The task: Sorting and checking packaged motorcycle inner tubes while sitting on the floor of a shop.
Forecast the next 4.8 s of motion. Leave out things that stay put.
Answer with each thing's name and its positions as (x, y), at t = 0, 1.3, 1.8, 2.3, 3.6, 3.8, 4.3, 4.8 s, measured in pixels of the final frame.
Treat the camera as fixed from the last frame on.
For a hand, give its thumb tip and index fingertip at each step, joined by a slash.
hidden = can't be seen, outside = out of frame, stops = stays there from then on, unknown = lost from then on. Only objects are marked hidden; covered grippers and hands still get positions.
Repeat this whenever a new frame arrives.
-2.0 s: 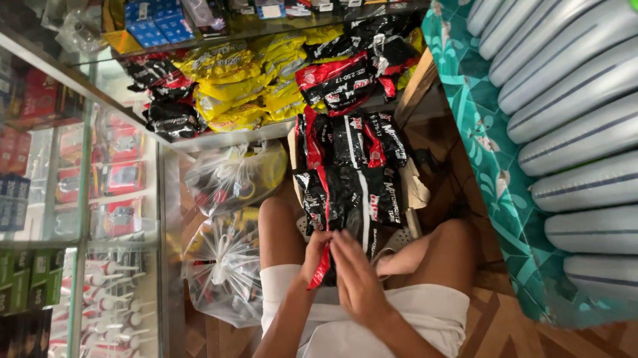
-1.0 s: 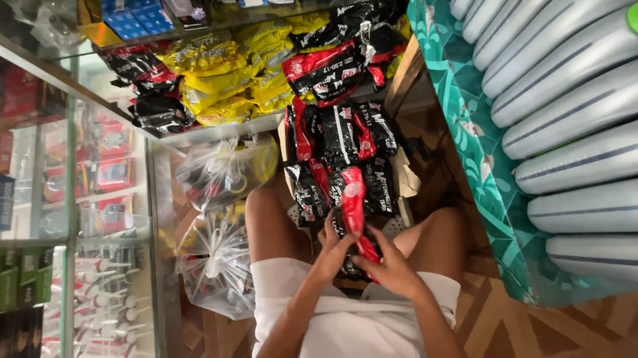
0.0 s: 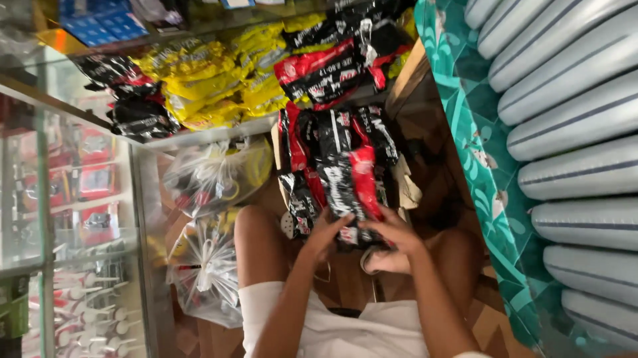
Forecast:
black and red inner tube packet: (351, 194) (347, 182) (337, 217) stops
black and red inner tube packet: (387, 189) (397, 214) (351, 249) (332, 233) (312, 243) (318, 245) (334, 252) (330, 266)
small dark gray wiping cloth: hidden hidden (387, 240) hidden (335, 263) (360, 250) (325, 248) hidden
left hand: (350, 216)/(343, 204) (351, 213)/(345, 210) (338, 239)/(341, 227) (318, 239)/(320, 226) (293, 243)/(314, 233) (307, 245)/(324, 236) (311, 257)/(331, 250) (323, 259)/(320, 233)
right hand: (365, 221)/(367, 204) (388, 214)/(410, 197) (381, 248)/(389, 230) (326, 296)/(345, 256) (332, 285)/(335, 278) (352, 261)/(359, 255) (320, 298)/(321, 263) (323, 278)/(345, 224)

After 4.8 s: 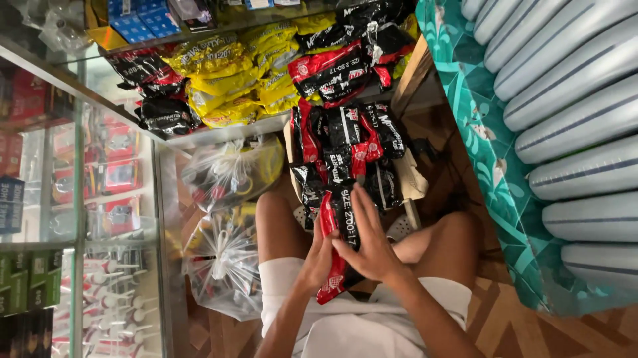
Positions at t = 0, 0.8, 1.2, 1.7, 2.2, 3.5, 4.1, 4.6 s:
black and red inner tube packet: (339, 239) (339, 237) (344, 241) (337, 238) (333, 205) (330, 220) (381, 234) (352, 211)
small dark gray wiping cloth: hidden hidden hidden (355, 188) (355, 214) (360, 232) hidden hidden
left hand: (333, 231)/(330, 209) (329, 230)/(329, 208) (347, 241)/(338, 202) (349, 242)/(333, 201) (330, 209)/(319, 191) (322, 217)/(315, 197) (378, 230)/(357, 192) (351, 203)/(339, 178)
right hand: (334, 240)/(355, 190) (341, 235)/(361, 195) (344, 229)/(360, 187) (326, 239)/(346, 189) (336, 257)/(360, 217) (361, 254)/(359, 240) (408, 233)/(391, 224) (357, 268)/(368, 216)

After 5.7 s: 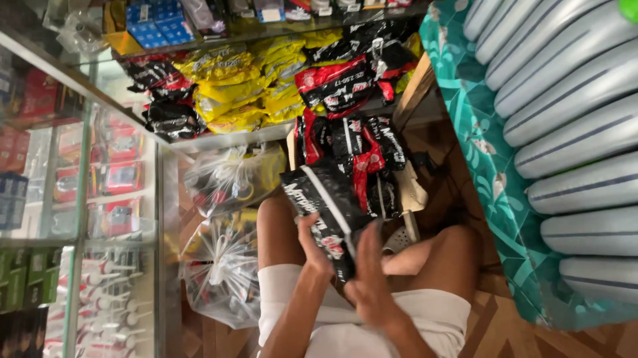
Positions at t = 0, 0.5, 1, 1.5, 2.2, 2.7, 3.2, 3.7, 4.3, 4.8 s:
black and red inner tube packet: (327, 217) (338, 219) (347, 232) (349, 237) (353, 254) (318, 228) (316, 211) (345, 184) (345, 179) (336, 176)
small dark gray wiping cloth: hidden (361, 224) (365, 210) (365, 230) (366, 217) (335, 247) hidden hidden hidden hidden
left hand: (313, 215)/(329, 204) (341, 234)/(356, 223) (340, 246)/(349, 218) (343, 252)/(352, 223) (343, 263)/(359, 242) (304, 233)/(315, 231) (313, 203)/(305, 185) (358, 183)/(329, 163) (360, 185)/(329, 172) (345, 184)/(318, 173)
right hand: (351, 285)/(369, 231) (348, 255)/(371, 206) (340, 274)/(356, 214) (349, 248)/(382, 204) (372, 223)/(377, 191) (346, 261)/(339, 235) (346, 266)/(335, 246) (406, 191)/(401, 195) (378, 205)/(390, 207) (385, 199)/(396, 196)

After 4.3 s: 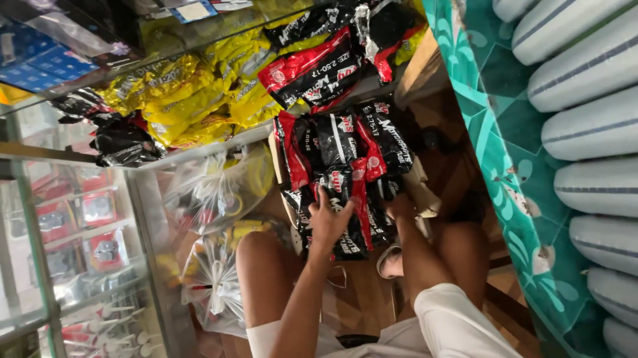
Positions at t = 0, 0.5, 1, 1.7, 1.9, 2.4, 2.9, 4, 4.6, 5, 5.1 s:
black and red inner tube packet: (333, 217) (321, 209) (317, 231) (299, 314) stops
black and red inner tube packet: (383, 204) (386, 204) (417, 236) (344, 295) (336, 301) (332, 308) (339, 289) (339, 314) (338, 329) (338, 321) (342, 321)
small dark gray wiping cloth: hidden hidden hidden (396, 292) (397, 290) (369, 295) (336, 301) (367, 260) (363, 257) (358, 258) (336, 287)
left hand: (355, 202)/(315, 185) (337, 197)/(304, 185) (327, 200)/(310, 193) (315, 263)/(340, 251) (314, 267)/(341, 254) (310, 274)/(335, 261) (314, 278)/(338, 274) (319, 279)/(343, 270) (321, 284)/(344, 278) (323, 278)/(344, 274) (323, 273)/(344, 268)
right hand: (379, 201)/(393, 199) (386, 202)/(398, 194) (410, 221)/(419, 207) (406, 273)/(397, 262) (421, 289)/(401, 268) outside/(352, 319) outside/(335, 325) (339, 343)/(359, 281) (347, 319)/(348, 279) (343, 313)/(344, 281) (342, 322)/(333, 295)

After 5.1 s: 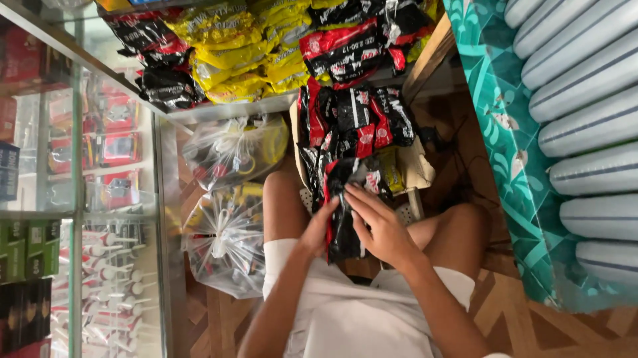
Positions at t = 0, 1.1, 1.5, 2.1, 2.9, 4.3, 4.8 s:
black and red inner tube packet: (354, 209) (349, 194) (348, 199) (359, 206) (368, 203) (349, 168) (355, 187)
small dark gray wiping cloth: (353, 181) (364, 213) (368, 212) (363, 178) (374, 178) (360, 174) (352, 168)
left hand: (334, 198)/(351, 201) (327, 190)/(348, 193) (326, 196)/(347, 195) (344, 201)/(359, 199) (361, 196)/(365, 176) (325, 166)/(345, 169) (339, 180)/(353, 175)
right hand: (353, 210)/(350, 187) (363, 219)/(364, 205) (365, 223)/(368, 199) (370, 201)/(368, 182) (374, 192)/(377, 170) (331, 229)/(352, 184) (349, 178)/(366, 148)

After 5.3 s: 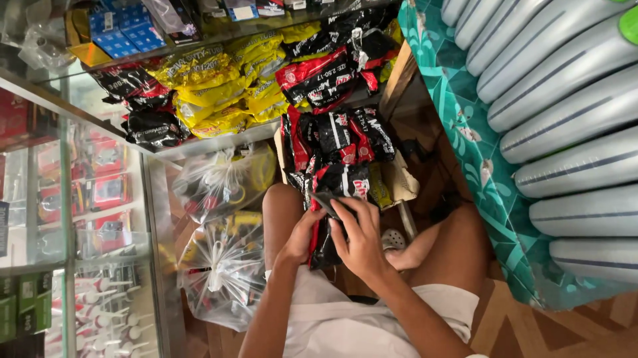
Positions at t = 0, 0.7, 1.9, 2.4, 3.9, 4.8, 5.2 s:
black and red inner tube packet: (339, 212) (334, 203) (346, 206) (355, 225) (333, 202) (368, 200) (370, 202)
small dark gray wiping cloth: (326, 203) hidden hidden (363, 196) hidden hidden hidden
left hand: (321, 207)/(334, 207) (314, 199)/(337, 203) (326, 199)/(351, 201) (355, 218)/(356, 202) (319, 204)/(341, 203) (366, 212)/(332, 192) (386, 237)/(334, 200)
right hand: (332, 221)/(334, 199) (345, 228)/(350, 209) (343, 259)/(365, 214) (358, 202)/(366, 188) (353, 235)/(360, 200) (379, 247)/(382, 220) (372, 251)/(386, 222)

